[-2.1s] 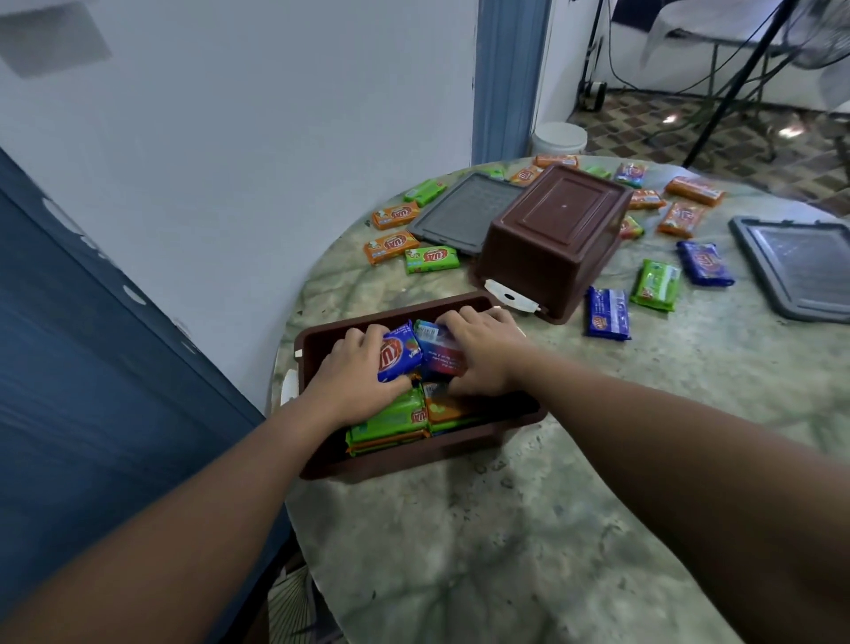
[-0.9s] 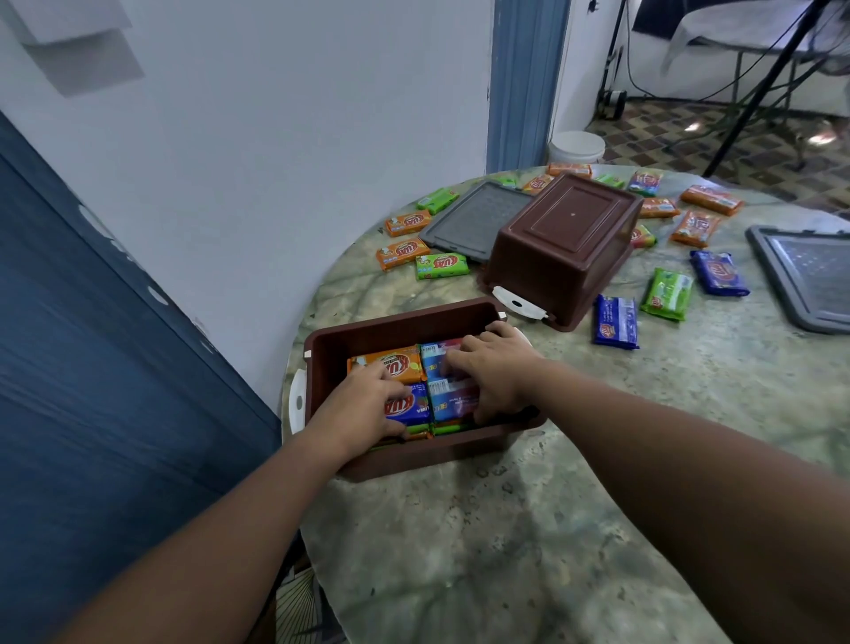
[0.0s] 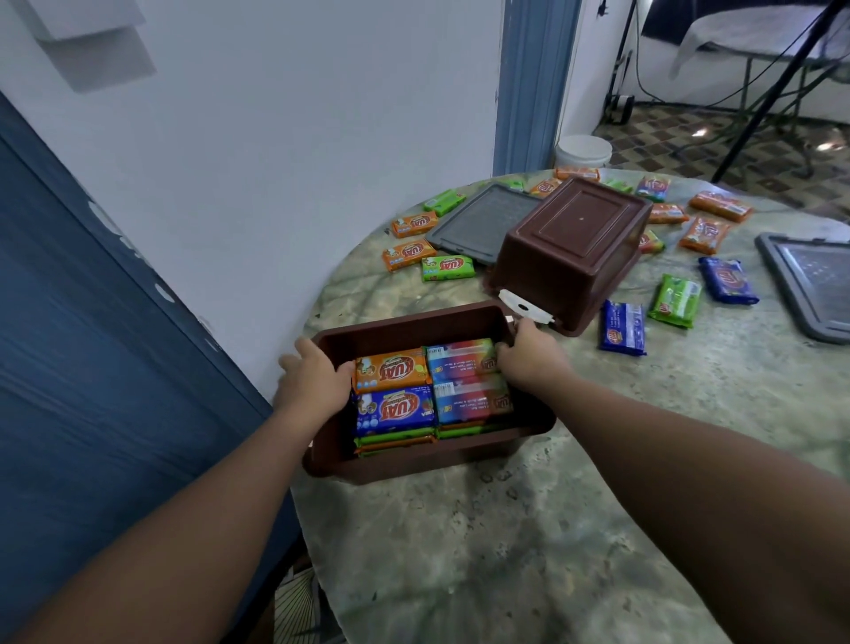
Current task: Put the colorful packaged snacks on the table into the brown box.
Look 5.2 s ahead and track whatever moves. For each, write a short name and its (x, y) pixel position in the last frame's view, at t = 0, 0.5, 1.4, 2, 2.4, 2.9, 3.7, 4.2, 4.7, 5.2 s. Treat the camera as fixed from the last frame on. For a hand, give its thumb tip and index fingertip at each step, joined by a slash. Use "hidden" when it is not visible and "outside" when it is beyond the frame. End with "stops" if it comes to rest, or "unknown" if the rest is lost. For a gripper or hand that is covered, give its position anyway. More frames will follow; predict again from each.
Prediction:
brown plastic box: (425, 393) (424, 369) (418, 343) stops
blue snack packet: (394, 410) (391, 385) (386, 351) stops
rainbow snack packet: (471, 398) (466, 376) (455, 349) stops
orange snack packet: (408, 254) (408, 254) (408, 254) (411, 243) (417, 252) (408, 263) (408, 246) (403, 219) (403, 260) (397, 316)
green snack packet: (448, 268) (448, 268) (448, 268) (440, 263) (440, 268) (438, 272) (441, 245) (441, 228) (446, 262) (445, 315)
left hand: (349, 363)/(308, 354) (325, 337)/(317, 332) (366, 261)/(351, 251) (405, 249)/(401, 250) (406, 259)/(405, 249) (411, 277)/(389, 251) (396, 256)/(384, 240) (412, 226)/(392, 218) (407, 273)/(388, 238) (397, 328)/(400, 285)
right hand: (499, 346)/(514, 334) (497, 323)/(504, 314) (453, 253)/(470, 239) (442, 254)/(448, 247) (439, 267)/(439, 246) (441, 288)/(447, 262) (426, 259)/(451, 235) (425, 247)/(450, 219) (428, 284)/(451, 242) (440, 333)/(438, 285)

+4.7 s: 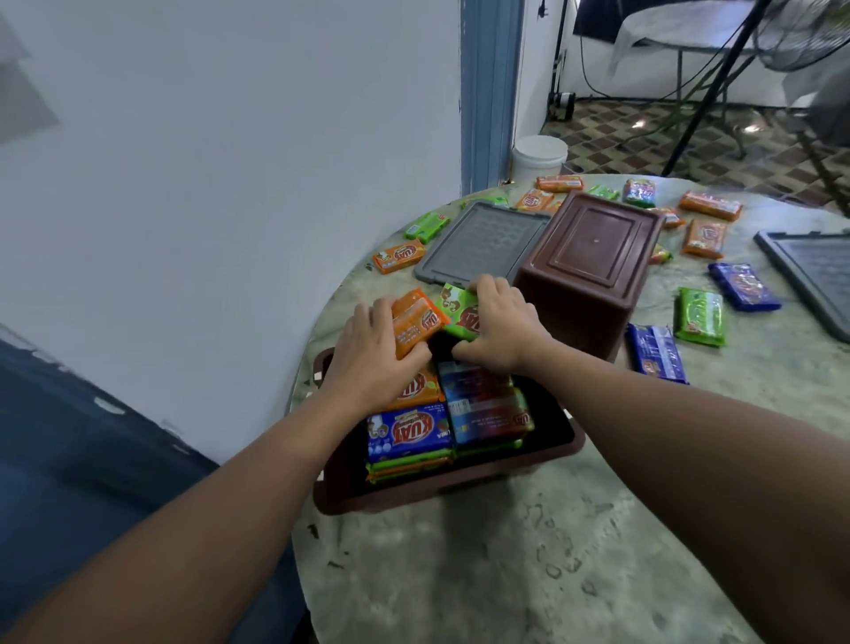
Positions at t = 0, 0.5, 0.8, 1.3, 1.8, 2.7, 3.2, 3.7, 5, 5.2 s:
brown plastic box: (445, 425) (445, 425) (445, 425) (441, 412) (443, 411) (486, 459) (544, 479) (619, 496) stops
blue snack packet: (409, 432) (409, 432) (409, 432) (407, 432) (408, 432) (447, 486) (508, 510) (582, 531) (620, 521) (620, 521)
rainbow snack packet: (489, 417) (489, 417) (489, 417) (488, 415) (489, 412) (524, 448) (573, 462) (623, 468) (598, 467) (598, 467)
orange snack packet: (414, 320) (413, 387) (413, 387) (398, 385) (397, 385) (431, 436) (487, 457) (553, 477) (582, 463) (582, 463)
green snack packet: (460, 312) (466, 375) (464, 376) (472, 365) (472, 364) (498, 396) (539, 407) (583, 414) (594, 417) (594, 417)
left hand: (426, 340)/(394, 297) (418, 404)/(413, 350) (415, 400)/(413, 364) (359, 381)/(310, 366) (329, 383)/(311, 384) (347, 434)/(320, 427) (392, 460)/(359, 454) (470, 476)/(414, 470) (685, 379)/(655, 356) (688, 354)/(635, 348)
right hand: (450, 348)/(468, 291) (472, 404)/(458, 343) (473, 399)/(455, 342) (514, 354)/(530, 339) (520, 356)/(527, 341) (553, 384)/(553, 359) (600, 391)/(599, 375) (636, 387)/(638, 371) (757, 343)/(729, 313) (766, 345)/(726, 309)

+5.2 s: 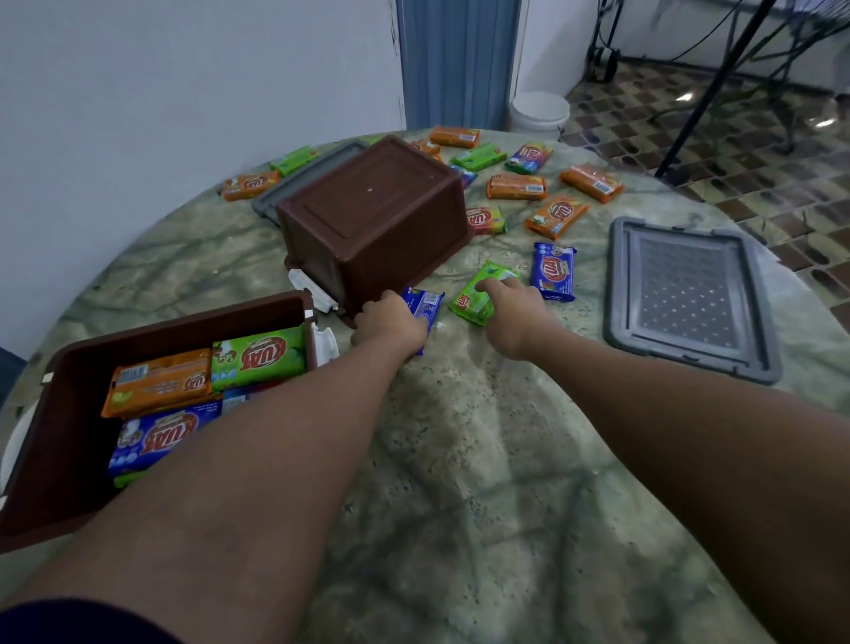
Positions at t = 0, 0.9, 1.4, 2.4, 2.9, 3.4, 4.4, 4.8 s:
brown plastic box: (159, 412) (159, 412) (159, 412) (159, 412) (159, 412) (170, 424) (198, 449) (207, 477)
orange snack packet: (159, 382) (159, 382) (159, 382) (159, 382) (159, 382) (133, 385) (144, 422) (145, 459)
green snack packet: (259, 357) (259, 357) (259, 357) (259, 357) (259, 357) (258, 349) (258, 365) (258, 388)
blue snack packet: (421, 313) (434, 297) (418, 261) (156, 389) (192, 419) (170, 425) (180, 458) (182, 497)
green snack packet: (482, 292) (467, 331) (454, 296) (250, 362) (265, 391) (273, 390) (283, 403) (288, 424)
left hand: (428, 319)/(390, 305) (445, 318)/(410, 306) (434, 278)/(402, 279) (161, 430)/(122, 373) (181, 455)/(186, 385) (98, 396)/(21, 368) (53, 480)/(17, 473) (51, 538)/(16, 544)
right hand: (496, 322)/(483, 280) (479, 352)/(477, 299) (422, 322)/(462, 284) (211, 423)/(243, 341) (240, 441)/(238, 361) (278, 354)/(312, 315) (316, 364)/(319, 327) (323, 384)/(319, 349)

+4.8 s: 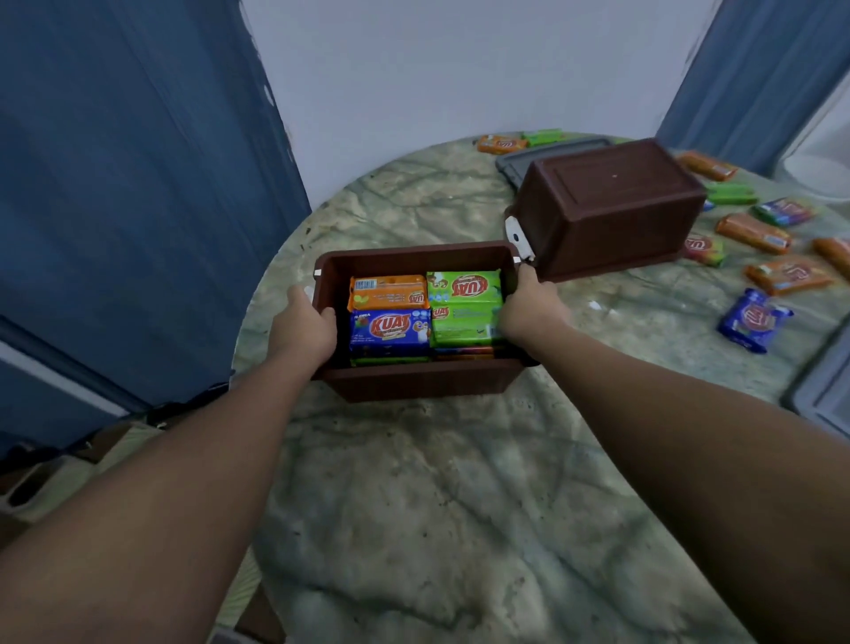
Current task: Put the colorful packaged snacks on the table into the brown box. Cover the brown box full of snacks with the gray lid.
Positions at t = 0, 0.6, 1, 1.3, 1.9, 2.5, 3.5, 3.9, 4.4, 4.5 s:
brown plastic box: (420, 321) (438, 361) (453, 388) (477, 421) (521, 446) (603, 496) (722, 572) (736, 586) (707, 608) (707, 608)
orange snack packet: (388, 292) (397, 331) (400, 357) (414, 389) (441, 414) (500, 458) (576, 526) (583, 535) (546, 569) (546, 569)
green snack packet: (464, 287) (476, 317) (487, 336) (505, 361) (543, 379) (615, 419) (718, 479) (733, 491) (765, 499) (765, 499)
blue snack packet: (389, 331) (411, 378) (432, 412) (464, 454) (523, 488) (628, 558) outside outside stops
green snack packet: (466, 324) (485, 357) (501, 380) (526, 406) (575, 427) (661, 472) (791, 543) (811, 560) (824, 560) (824, 560)
left hand: (325, 309)/(306, 303) (337, 357)/(315, 356) (347, 398)/(320, 398) (365, 443)/(341, 447) (417, 491)/(383, 494) (512, 566)/(483, 582) outside outside outside/(840, 493) outside
right hand: (516, 303)/(521, 279) (531, 337)/(525, 309) (552, 353)/(543, 324) (576, 371)/(560, 342) (622, 384)/(603, 353) (698, 417)/(671, 379) (815, 472)/(781, 438) (835, 489)/(799, 451) outside/(806, 392) outside/(817, 378)

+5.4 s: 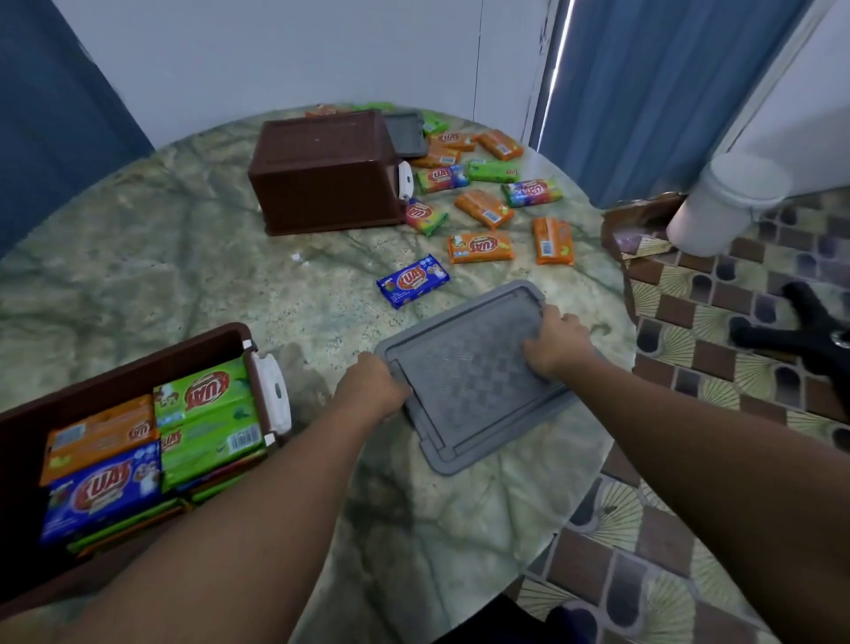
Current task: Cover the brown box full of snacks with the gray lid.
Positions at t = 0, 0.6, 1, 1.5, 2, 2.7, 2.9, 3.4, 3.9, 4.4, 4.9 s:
gray plastic lid: (478, 374) (460, 343) (378, 310) (216, 364) (178, 422) (175, 434) (174, 434) (168, 434) (165, 434) (161, 437) (167, 465)
left hand: (409, 387)/(377, 374) (365, 313)/(367, 316) (251, 286)/(253, 287) (50, 357)/(15, 381) (19, 440)/outside (10, 470)/outside (15, 479)/outside outside outside outside outside
right hand: (523, 342)/(549, 314) (536, 318)/(556, 316) (462, 277)/(474, 283) (291, 302)/(312, 299) (233, 353)/(254, 333) (236, 358)/(273, 375) (236, 356)/(267, 378) (226, 357)/(269, 374) (233, 359)/(259, 359) (251, 369)/(255, 380) (259, 395)/(245, 408)

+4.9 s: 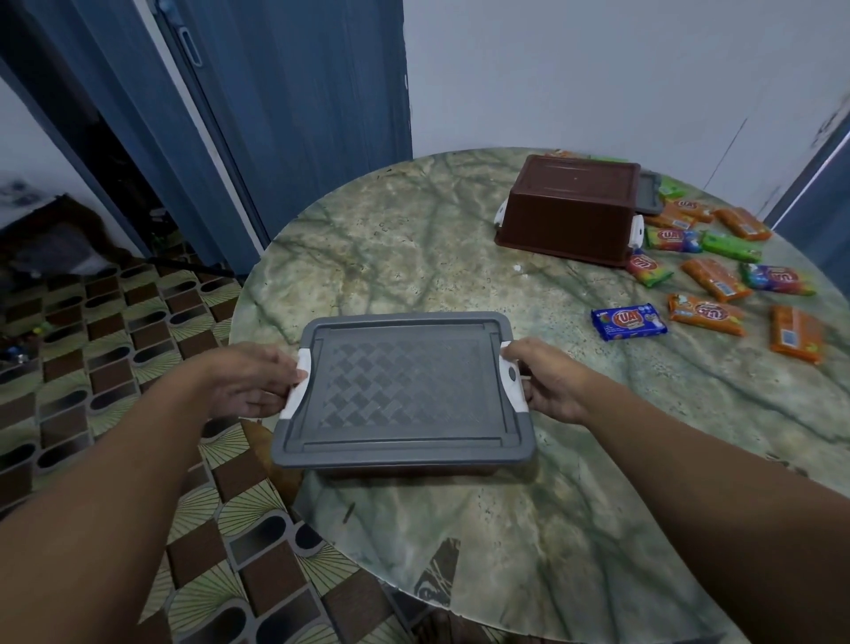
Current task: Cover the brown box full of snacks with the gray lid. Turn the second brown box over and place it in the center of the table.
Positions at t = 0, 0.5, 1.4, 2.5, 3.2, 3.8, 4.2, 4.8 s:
gray plastic lid: (405, 388) (385, 390) stops
gray plastic lid: (648, 191) (648, 191) (648, 191) (648, 191) (648, 191) (668, 184) (698, 197) (721, 208)
left hand: (306, 383)/(300, 379) (366, 306)/(340, 286) (592, 268)/(588, 273) (700, 220)/(689, 222) (671, 220)/(664, 205) (691, 224)/(693, 220) (679, 188)/(676, 191) (664, 170)/(650, 180)
right hand: (505, 361)/(494, 367) (518, 323)/(516, 329) (630, 287)/(626, 280) (709, 216)/(704, 214) (695, 206)/(687, 204) (699, 197)/(688, 207) (727, 214)/(726, 213) (793, 214)/(780, 223)

